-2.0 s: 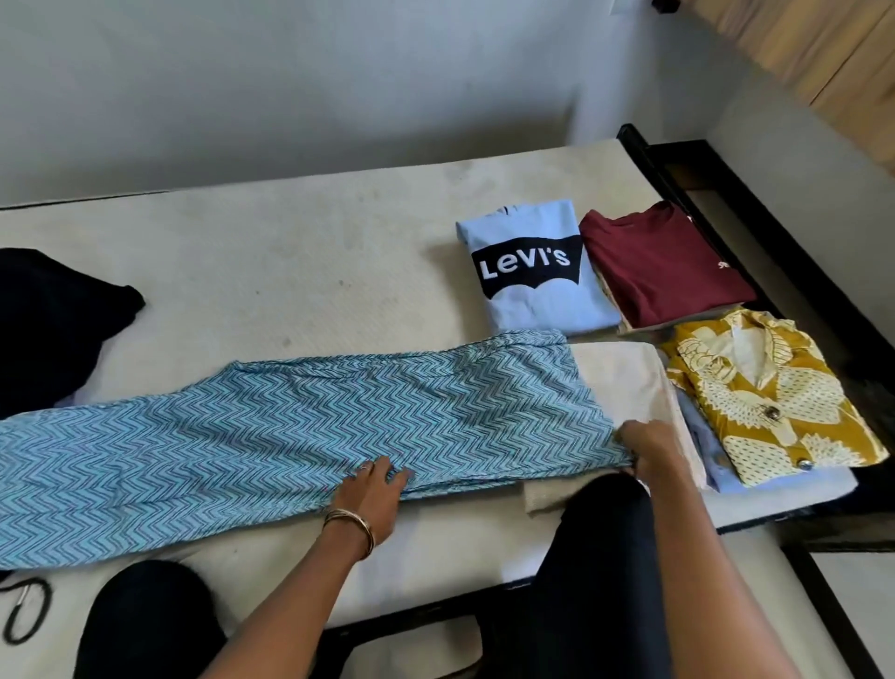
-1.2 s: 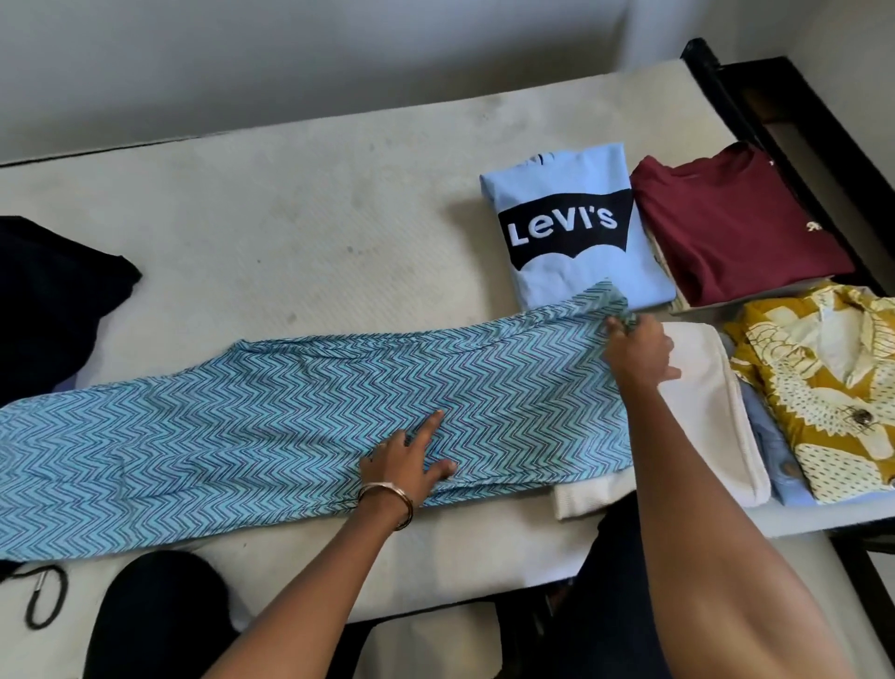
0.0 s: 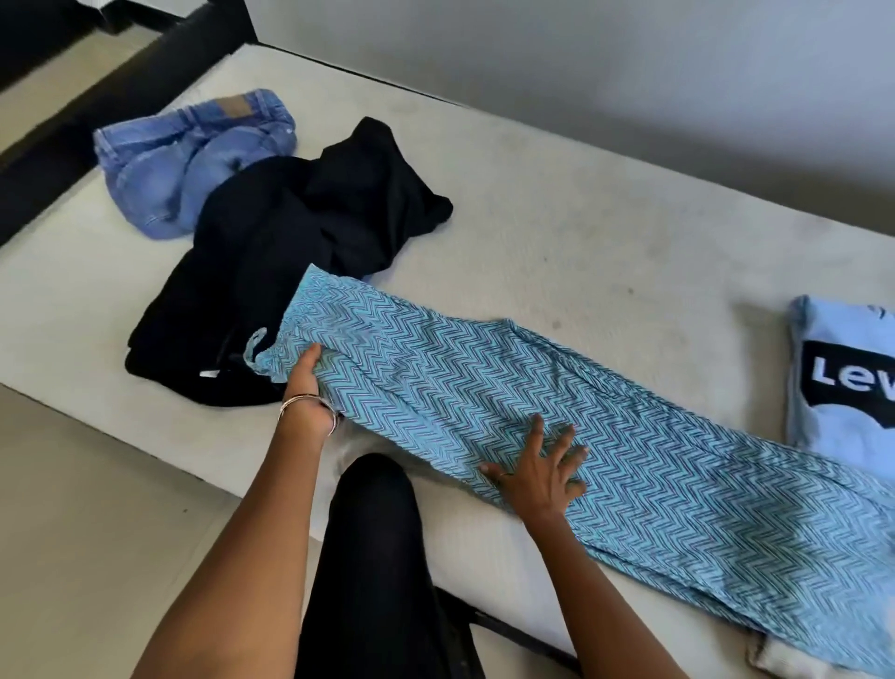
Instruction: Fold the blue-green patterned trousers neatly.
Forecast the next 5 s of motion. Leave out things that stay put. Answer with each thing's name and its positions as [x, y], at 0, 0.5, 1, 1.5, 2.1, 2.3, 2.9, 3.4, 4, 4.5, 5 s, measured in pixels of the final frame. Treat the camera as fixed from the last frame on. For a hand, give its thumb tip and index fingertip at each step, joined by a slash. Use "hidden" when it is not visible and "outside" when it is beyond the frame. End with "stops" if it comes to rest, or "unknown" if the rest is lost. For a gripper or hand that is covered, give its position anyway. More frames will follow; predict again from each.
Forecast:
blue-green zigzag patterned trousers: [573, 445] [641, 483] [651, 478] [662, 481] [695, 499] [710, 505] [828, 441] outside [673, 370] [790, 218] [586, 474]
left hand: [328, 342]/[343, 351] [537, 335]/[518, 311] [626, 551]/[649, 500] [577, 492]/[560, 445] [609, 532]/[618, 487] [592, 501]/[613, 474] [791, 319]/[799, 304] outside [714, 82]/[715, 122] [778, 45]/[830, 63] [544, 482]/[541, 499]
right hand: [483, 459]/[544, 415] [617, 418]/[613, 409] [782, 513]/[791, 528] outside [602, 466]/[618, 471] [633, 468]/[637, 471] outside outside outside outside [721, 637]/[714, 636]

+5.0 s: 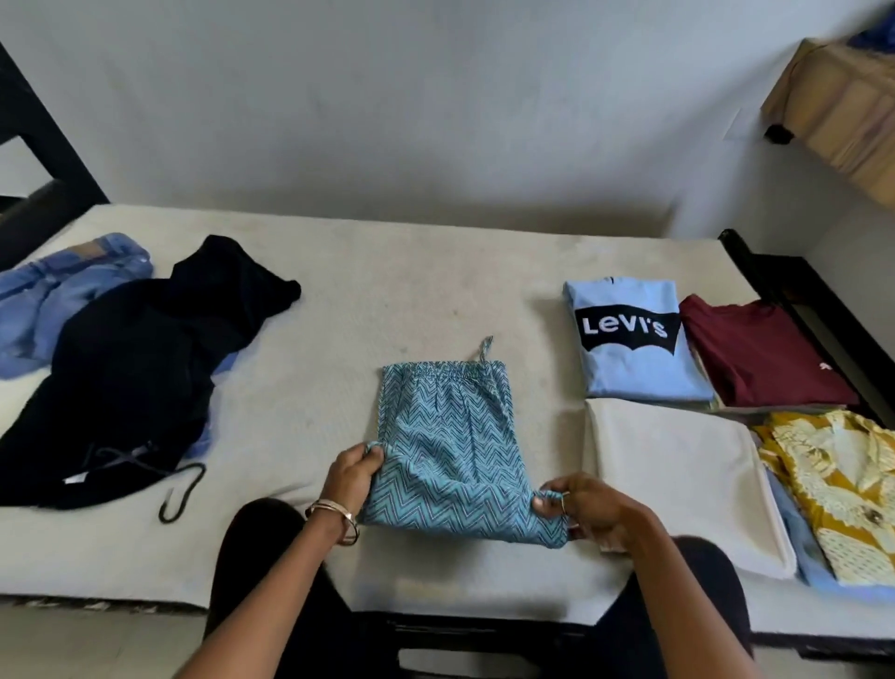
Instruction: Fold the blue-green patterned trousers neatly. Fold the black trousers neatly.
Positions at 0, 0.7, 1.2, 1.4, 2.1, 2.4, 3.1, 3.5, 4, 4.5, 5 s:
blue-green zigzag patterned trousers: [454, 459] [444, 392] [443, 398] [464, 408] [721, 464] [725, 464] [679, 465] stops
black trousers: [140, 367] [140, 367] [140, 367] [140, 367] [140, 367] [140, 367] [140, 367] [140, 367] [142, 357] [168, 325] [383, 253]
left hand: [384, 449]/[389, 465] [390, 373]/[360, 372] [402, 407]/[400, 414] [420, 401]/[414, 403] [636, 499]/[613, 437] [632, 518]/[631, 436] [511, 450]/[517, 444] [272, 409]/[278, 397] [175, 428]/[166, 407] [147, 285]/[166, 252] [297, 51]/outside
right hand: [530, 509]/[535, 517] [503, 363]/[525, 373] [483, 406]/[492, 424] [504, 411]/[501, 410] [745, 489]/[750, 480] [766, 495]/[805, 472] [532, 432]/[530, 419] [350, 408]/[346, 398] [261, 409]/[260, 394] [176, 371]/[218, 297] [452, 239]/[461, 229]

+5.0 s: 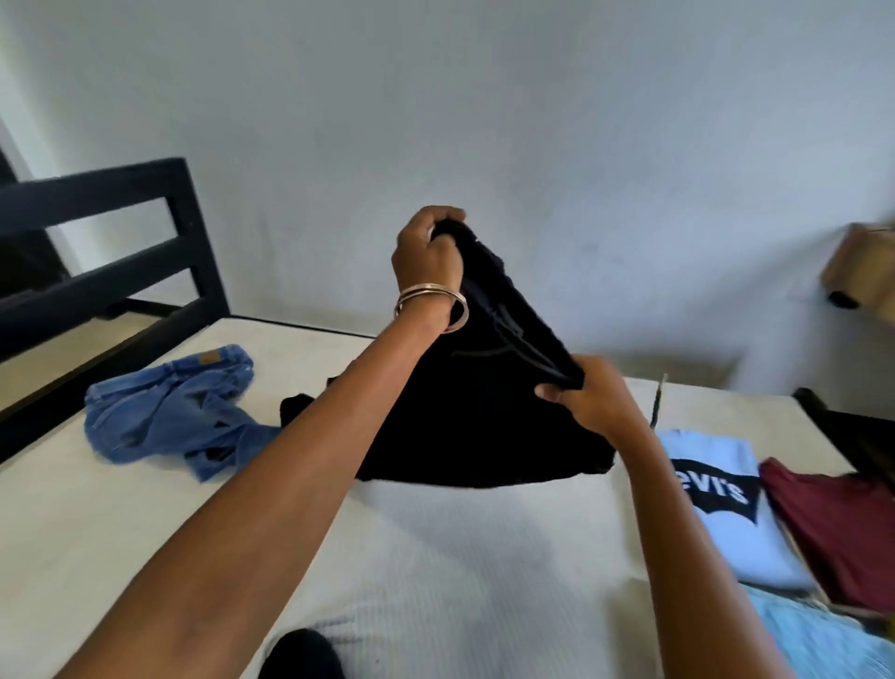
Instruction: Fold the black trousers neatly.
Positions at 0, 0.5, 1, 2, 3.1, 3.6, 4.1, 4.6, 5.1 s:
black trousers: [475, 399] [591, 489] [577, 515] [553, 497] [550, 438] [560, 457] [640, 337] [623, 302] [636, 365]
left hand: [437, 253]/[462, 220] [496, 285]/[507, 281] [502, 358]/[549, 357] [589, 329]/[563, 333] [570, 264]/[554, 278] [538, 278]/[513, 271] [527, 125]/[520, 83] [563, 36]/[527, 56] [655, 144]/[687, 114]
right hand: [539, 394]/[548, 387] [710, 427]/[693, 375] [734, 420]/[691, 381] [657, 505]/[654, 474] [515, 497]/[541, 440] [737, 441]/[743, 428] outside [839, 8]/outside [659, 166]/[699, 73]

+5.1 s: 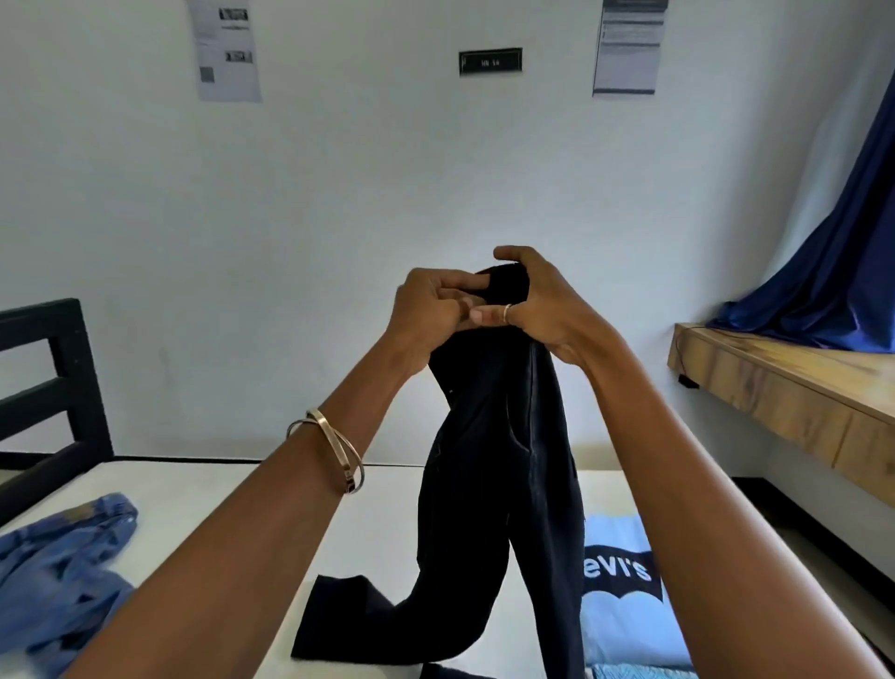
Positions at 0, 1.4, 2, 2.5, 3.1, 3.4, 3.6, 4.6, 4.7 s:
black trousers: [496, 469] [436, 354] [444, 425] [382, 456] outside outside outside outside outside
left hand: [475, 307]/[491, 289] [445, 150]/[462, 115] [298, 187]/[298, 155] [182, 382]/[184, 348] outside outside outside outside outside
right hand: [478, 322]/[495, 263] [400, 424]/[438, 441] [542, 445]/[540, 441] [493, 511]/[491, 473] outside outside outside outside outside

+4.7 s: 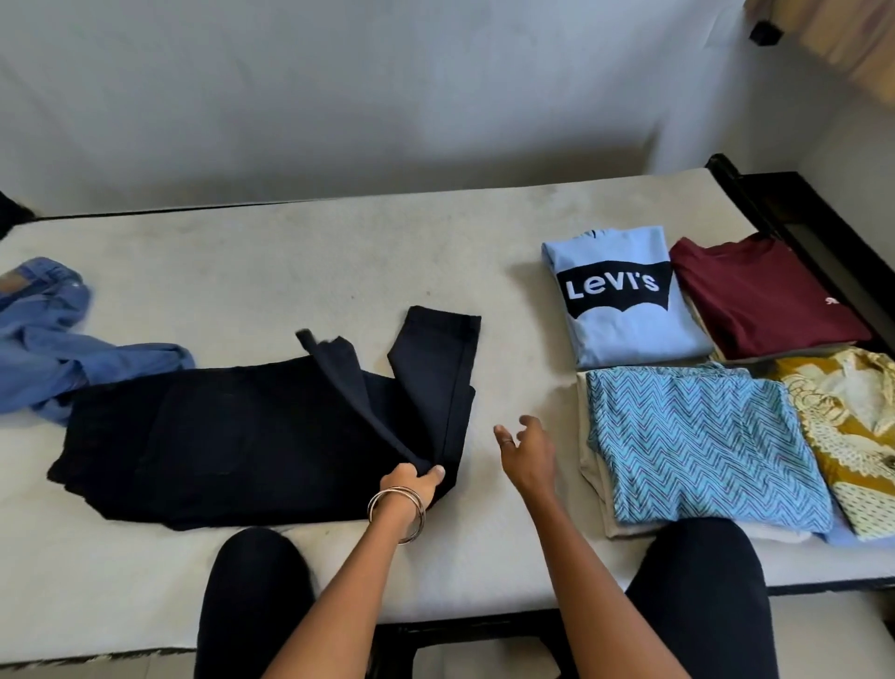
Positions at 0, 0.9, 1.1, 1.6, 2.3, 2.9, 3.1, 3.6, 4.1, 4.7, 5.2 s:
black trousers: [287, 437] [311, 435] [326, 433] [370, 447] [401, 450] [378, 443] [338, 439] [262, 442] [252, 435] stops
left hand: [441, 467]/[419, 490] [415, 398]/[413, 389] [433, 392]/[432, 385] [551, 555]/[563, 487] [569, 514]/[584, 458] [511, 484]/[514, 466] [433, 435]/[447, 431] [203, 466]/[224, 481] [157, 401]/[142, 398] [152, 452]/[141, 464] [143, 444]/[130, 442]
right hand: [498, 426]/[521, 423] [553, 428]/[567, 427] [538, 403]/[570, 376] [639, 467]/[675, 455] [669, 471]/[681, 470] [617, 465]/[703, 482] [551, 411]/[647, 398] [292, 490]/[281, 466] [363, 511]/[356, 426] [389, 477]/[389, 434] [407, 504]/[376, 458]

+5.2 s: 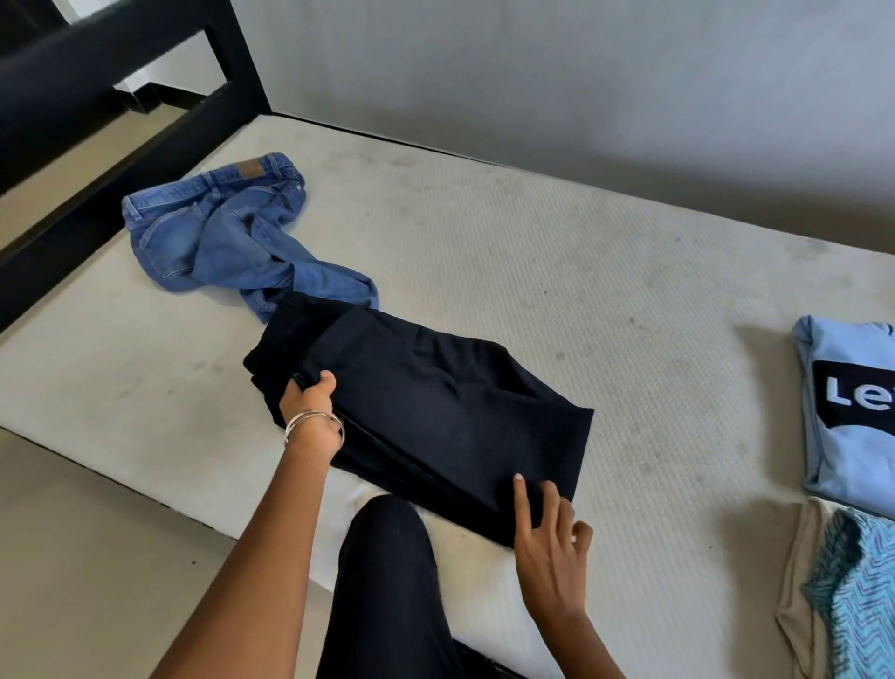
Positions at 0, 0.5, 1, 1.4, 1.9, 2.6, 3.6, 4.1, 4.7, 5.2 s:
black trousers: [427, 413] [412, 413] [495, 456] [583, 477] [613, 475] [601, 479] [685, 504] [690, 511] [696, 496] [629, 555]
left hand: [330, 373]/[317, 364] [330, 392]/[264, 374] [431, 435]/[436, 395] [493, 462]/[501, 419] [480, 432]/[474, 405] [509, 393]/[475, 394] [634, 519]/[629, 474] [654, 530]/[596, 509] [507, 455]/[560, 459] [615, 547]/[530, 480]
right hand: [561, 556]/[538, 488] [524, 477]/[555, 474] [640, 521]/[640, 521] [656, 485]/[695, 464] [571, 443]/[591, 425] [568, 394]/[574, 405] [735, 530]/[750, 529] [725, 552]/[730, 610] [820, 530]/[814, 492] [710, 549]/[725, 586]

